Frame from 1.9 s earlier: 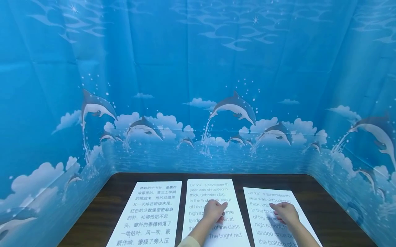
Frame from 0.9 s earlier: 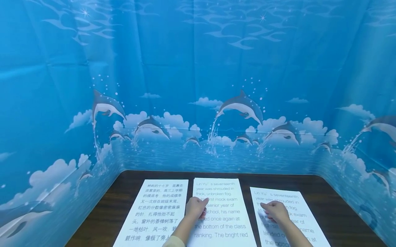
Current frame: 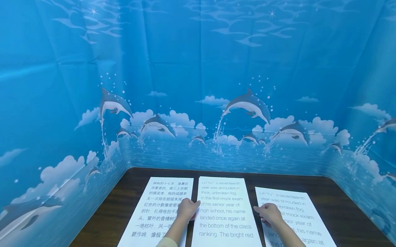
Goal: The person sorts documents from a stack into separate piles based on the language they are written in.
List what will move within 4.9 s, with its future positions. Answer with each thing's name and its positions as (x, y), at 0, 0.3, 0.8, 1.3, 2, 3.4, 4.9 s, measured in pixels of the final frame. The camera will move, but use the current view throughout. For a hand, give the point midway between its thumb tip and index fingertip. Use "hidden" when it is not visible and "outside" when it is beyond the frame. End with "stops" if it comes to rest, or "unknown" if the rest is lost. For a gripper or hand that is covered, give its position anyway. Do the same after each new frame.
right hand: (253, 211) (252, 211) (249, 212) (248, 214) (247, 217) (246, 217) (249, 216)

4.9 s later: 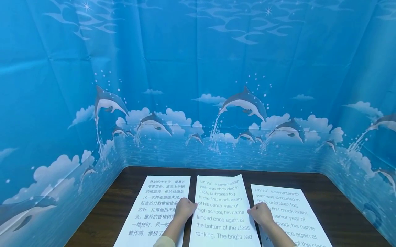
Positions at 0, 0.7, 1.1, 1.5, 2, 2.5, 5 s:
white sheet with English text: (222, 208) (223, 206) (223, 203) (228, 200) (236, 200) (250, 202) (289, 220)
left hand: (191, 207) (191, 206) (191, 203) (196, 199) (204, 198) (216, 198) (252, 211)
right hand: (246, 213) (247, 210) (247, 207) (252, 205) (261, 205) (276, 208) unknown

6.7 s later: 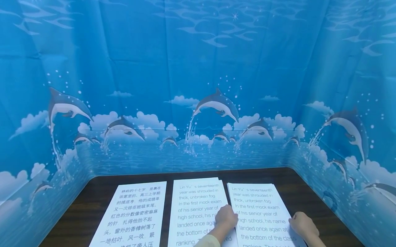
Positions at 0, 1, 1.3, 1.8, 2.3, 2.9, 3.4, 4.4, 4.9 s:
left hand: (230, 214) (229, 211) (222, 207) (211, 204) (194, 201) (171, 203) (161, 207) (163, 209) (164, 210)
right hand: (289, 224) (291, 220) (282, 214) (268, 204) (256, 201) (241, 201) (234, 202) (229, 202) (227, 203)

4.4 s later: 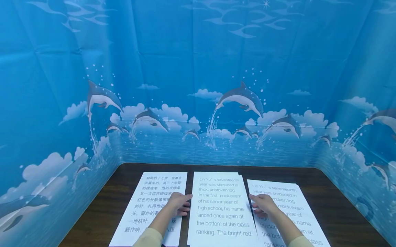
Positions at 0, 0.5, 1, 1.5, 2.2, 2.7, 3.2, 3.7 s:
white sheet with English text: (219, 204) (219, 204) (218, 204) (219, 205) (222, 208) (228, 206) (238, 204) (247, 204)
left hand: (184, 198) (184, 199) (184, 202) (187, 204) (190, 206) (195, 202) (204, 200) (212, 199)
right hand: (249, 199) (247, 199) (245, 200) (242, 203) (243, 205) (250, 203) (261, 202) (270, 202)

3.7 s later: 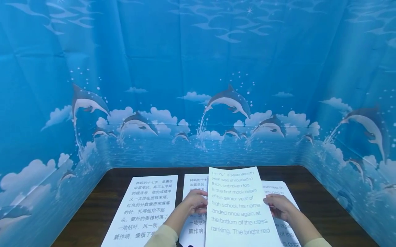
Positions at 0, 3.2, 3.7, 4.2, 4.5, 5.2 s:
white sheet with English text: (237, 203) (275, 215) (275, 214) (273, 214) stops
left hand: (204, 200) (242, 213) (242, 213) (240, 213) (237, 213) (228, 210)

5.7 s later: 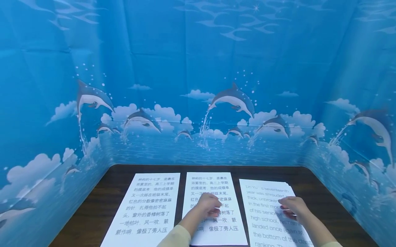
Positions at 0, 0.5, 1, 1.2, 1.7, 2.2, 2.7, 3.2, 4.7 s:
left hand: (215, 204) (198, 201) (184, 200) (180, 200) (176, 201) stops
right hand: (277, 203) (260, 199) (249, 200) (246, 199) (241, 201) (239, 202) (238, 202) (238, 202) (233, 209)

